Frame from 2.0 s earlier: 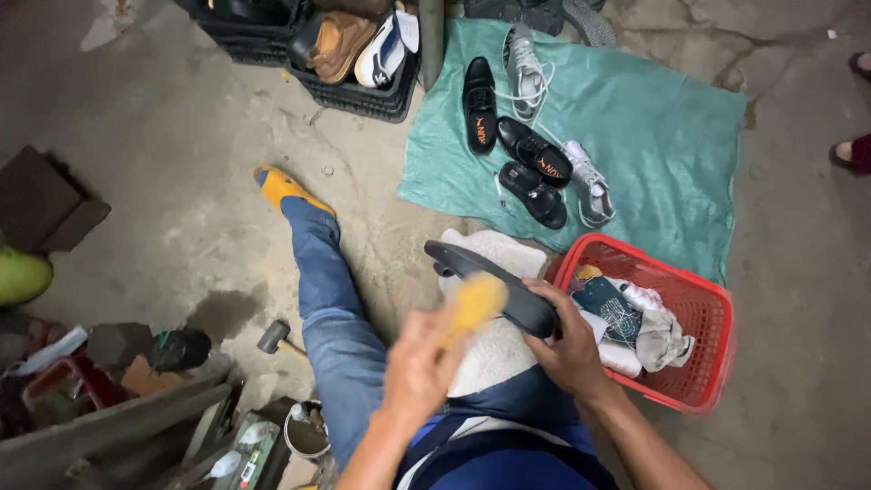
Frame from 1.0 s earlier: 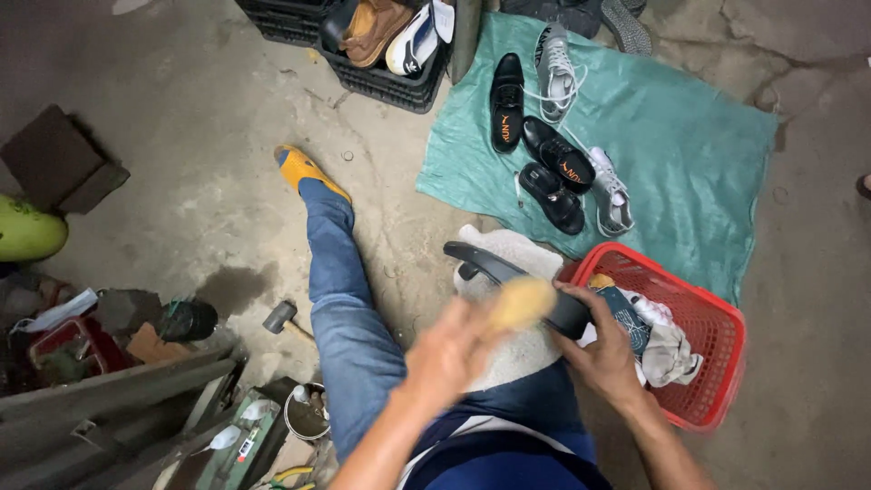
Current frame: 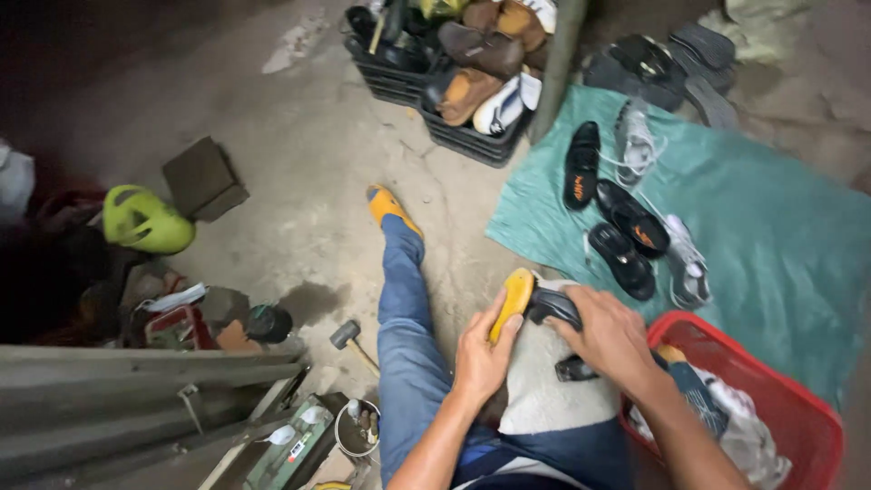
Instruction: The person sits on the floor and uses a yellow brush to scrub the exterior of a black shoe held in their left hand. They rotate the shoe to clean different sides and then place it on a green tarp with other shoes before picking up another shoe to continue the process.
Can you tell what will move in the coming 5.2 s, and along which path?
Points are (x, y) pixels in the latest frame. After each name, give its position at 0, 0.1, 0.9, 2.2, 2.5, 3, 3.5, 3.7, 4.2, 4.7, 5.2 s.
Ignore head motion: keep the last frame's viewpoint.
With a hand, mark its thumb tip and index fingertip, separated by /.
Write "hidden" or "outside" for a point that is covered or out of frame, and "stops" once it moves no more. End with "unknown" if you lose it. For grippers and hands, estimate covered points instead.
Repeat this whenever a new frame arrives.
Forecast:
yellow shoe brush: (512, 302) (530, 311) (510, 296) (496, 295) (513, 302) (528, 337) (559, 352) (484, 318) (554, 339) (580, 349) (505, 306)
black buckled sandal: (558, 316) (570, 319) (550, 319) (540, 301) (549, 305) (576, 340) (597, 348) (592, 337) (606, 339) (568, 331) (585, 327)
left hand: (517, 321)/(504, 290) (530, 330)/(521, 298) (511, 315)/(499, 285) (497, 318)/(481, 278) (513, 329)/(498, 286) (525, 357)/(524, 320) (552, 379)/(554, 335) (481, 338)/(479, 309) (549, 368)/(550, 337) (572, 378)/(575, 345) (506, 326)/(503, 293)
right hand: (551, 323)/(565, 295) (558, 322)/(569, 292) (548, 321)/(557, 290) (535, 307)/(539, 269) (545, 311)/(549, 273) (600, 365)/(587, 317) (614, 370)/(602, 330) (631, 366)/(625, 325) (632, 359)/(625, 322) (621, 363)/(607, 321) (629, 345)/(627, 312)

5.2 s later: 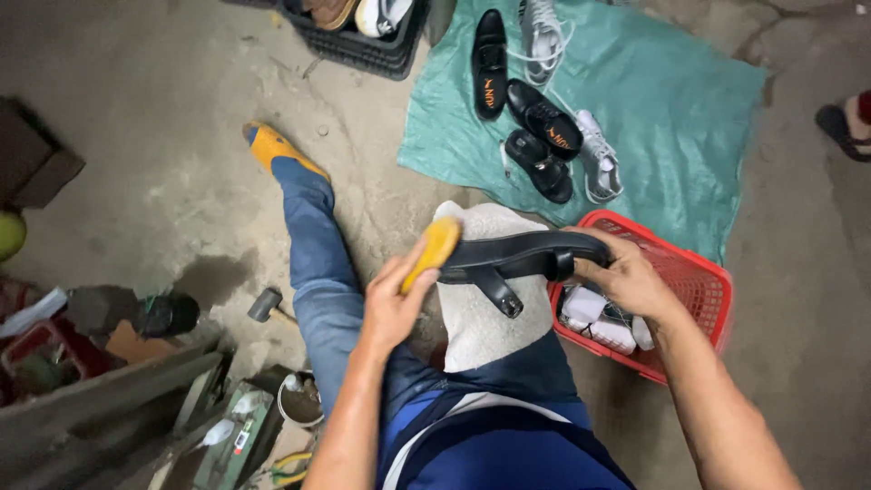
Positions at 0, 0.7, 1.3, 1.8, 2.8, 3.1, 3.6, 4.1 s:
yellow shoe brush: (431, 253) (457, 258) (444, 236) (418, 231) (480, 284) (477, 283) (482, 289) (412, 306)
black buckled sandal: (517, 256) (503, 240) (510, 259) (522, 263) (530, 221) (529, 210) (508, 213) (528, 230)
left hand: (436, 274)/(427, 240) (464, 284)/(448, 254) (448, 258)/(436, 224) (417, 257)/(417, 226) (474, 303)/(480, 261) (464, 308)/(469, 267) (474, 319)/(476, 271) (410, 329)/(405, 293)
right hand: (563, 266)/(557, 232) (525, 285)/(527, 286) (536, 296)/(539, 272) (560, 282)/(552, 235) (572, 166)/(537, 169) (584, 140)/(527, 149) (559, 141)/(484, 167) (563, 151)/(489, 176)

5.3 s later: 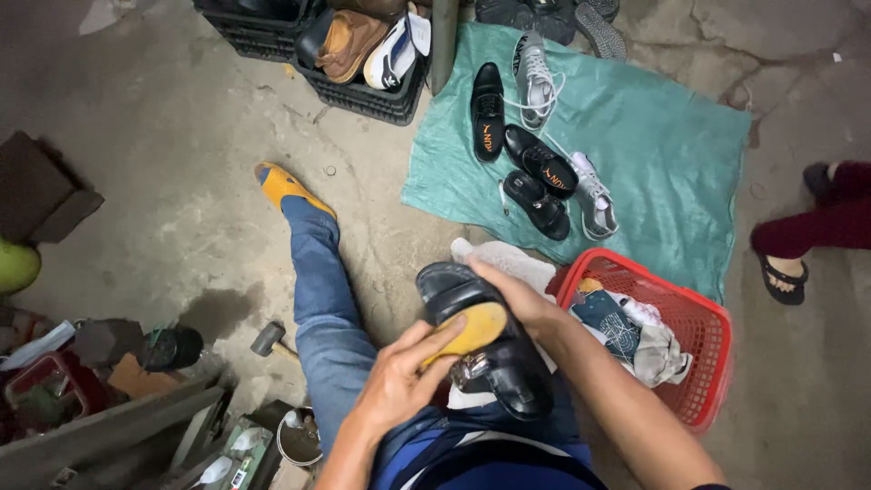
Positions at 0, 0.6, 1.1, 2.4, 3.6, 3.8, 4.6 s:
yellow shoe brush: (465, 332) (437, 317) (424, 317) (437, 337) (427, 331) (387, 322) (441, 304)
black buckled sandal: (495, 347) (494, 350) (507, 361) (497, 362) (468, 317) (479, 259) (526, 262)
left hand: (454, 360)/(462, 319) (432, 348)/(430, 309) (421, 346)/(417, 309) (433, 367)/(430, 332) (423, 360)/(420, 325) (387, 351)/(373, 319) (448, 325)/(436, 302)
right hand: (469, 259)/(444, 296) (486, 264)/(453, 274) (483, 279)/(456, 315) (471, 283)/(439, 319) (484, 251)/(447, 262) (507, 235)/(506, 209) (572, 245)/(580, 242)

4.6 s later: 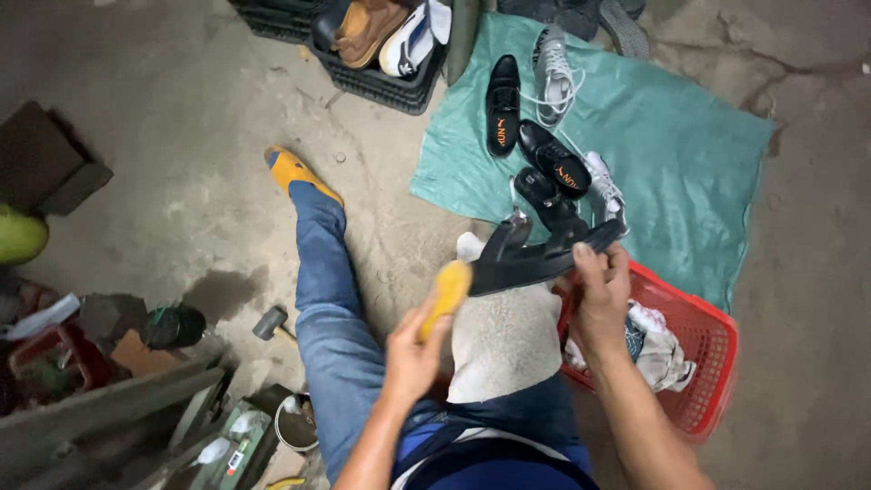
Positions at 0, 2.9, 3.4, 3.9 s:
yellow shoe brush: (445, 298) (271, 453) (324, 253) (289, 280)
black buckled sandal: (533, 260) hidden (400, 228) (426, 217)
left hand: (451, 319)/(440, 295) (292, 452)/(264, 457) (333, 277)/(308, 247) (290, 305)/(275, 289)

